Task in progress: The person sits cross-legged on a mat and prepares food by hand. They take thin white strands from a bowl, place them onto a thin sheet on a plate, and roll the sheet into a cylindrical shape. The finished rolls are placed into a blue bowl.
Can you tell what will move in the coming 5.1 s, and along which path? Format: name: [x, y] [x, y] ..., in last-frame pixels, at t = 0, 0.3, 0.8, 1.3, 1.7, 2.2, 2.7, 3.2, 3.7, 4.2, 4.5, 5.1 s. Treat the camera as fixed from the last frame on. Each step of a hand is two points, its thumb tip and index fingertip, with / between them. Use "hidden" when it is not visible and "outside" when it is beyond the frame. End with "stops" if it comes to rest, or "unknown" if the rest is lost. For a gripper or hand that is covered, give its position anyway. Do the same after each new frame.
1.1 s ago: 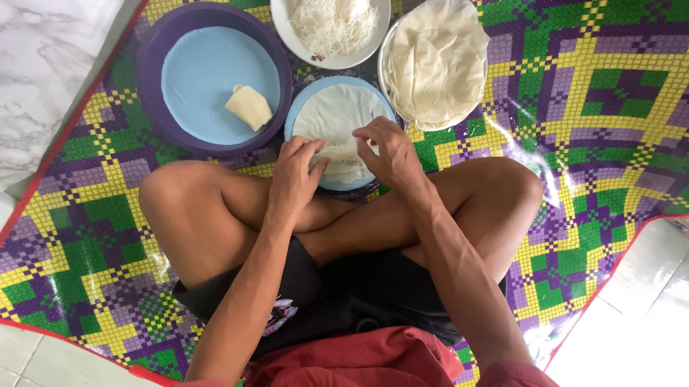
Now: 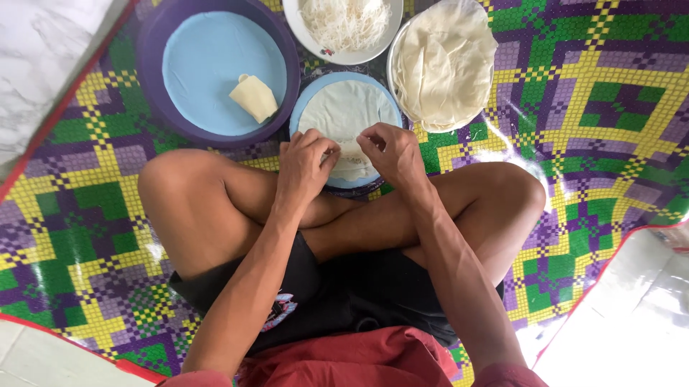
small clump of white noodle strands: [348, 160] [351, 161] [354, 159] [367, 149] stops
left hand: [341, 152]/[335, 152] [347, 152]/[339, 152] [344, 148]/[342, 150] [401, 92]/[403, 82] [415, 66]/[410, 63] [450, 103]/[436, 78] [436, 89]/[429, 84] [417, 74]/[411, 73] [441, 67]/[449, 45] [434, 88]/[439, 51] [434, 97]/[435, 52] [437, 82]/[449, 32]
right hand: [364, 138]/[361, 139] [362, 142]/[363, 144] [369, 141]/[360, 136] [432, 86]/[454, 73] [422, 67]/[420, 69] [457, 86]/[480, 70] [481, 72]/[481, 70] [459, 63]/[462, 54] [431, 86]/[429, 66] [437, 89]/[445, 51] [443, 92]/[446, 53] [441, 75]/[448, 44]

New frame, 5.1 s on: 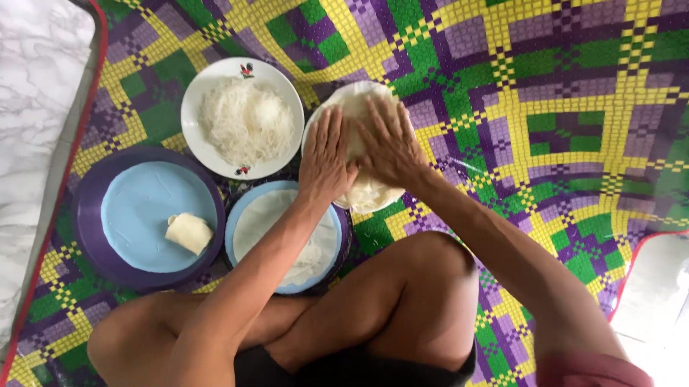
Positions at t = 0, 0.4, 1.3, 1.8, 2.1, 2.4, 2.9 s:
small clump of white noodle strands: [303, 263] [303, 263] [303, 263] [303, 263] [303, 263] [303, 263] [268, 275]
left hand: [356, 158]/[347, 116] [354, 156]/[347, 114] [356, 158]/[346, 125] [371, 162]/[351, 132] [365, 163]/[346, 132] [312, 192]/[313, 176] [268, 280]/[263, 256]
right hand: [354, 156]/[354, 122] [354, 162]/[352, 132] [362, 158]/[361, 125] [363, 159]/[360, 127] [365, 154]/[359, 124] [329, 177]/[335, 170] [289, 265]/[285, 257]

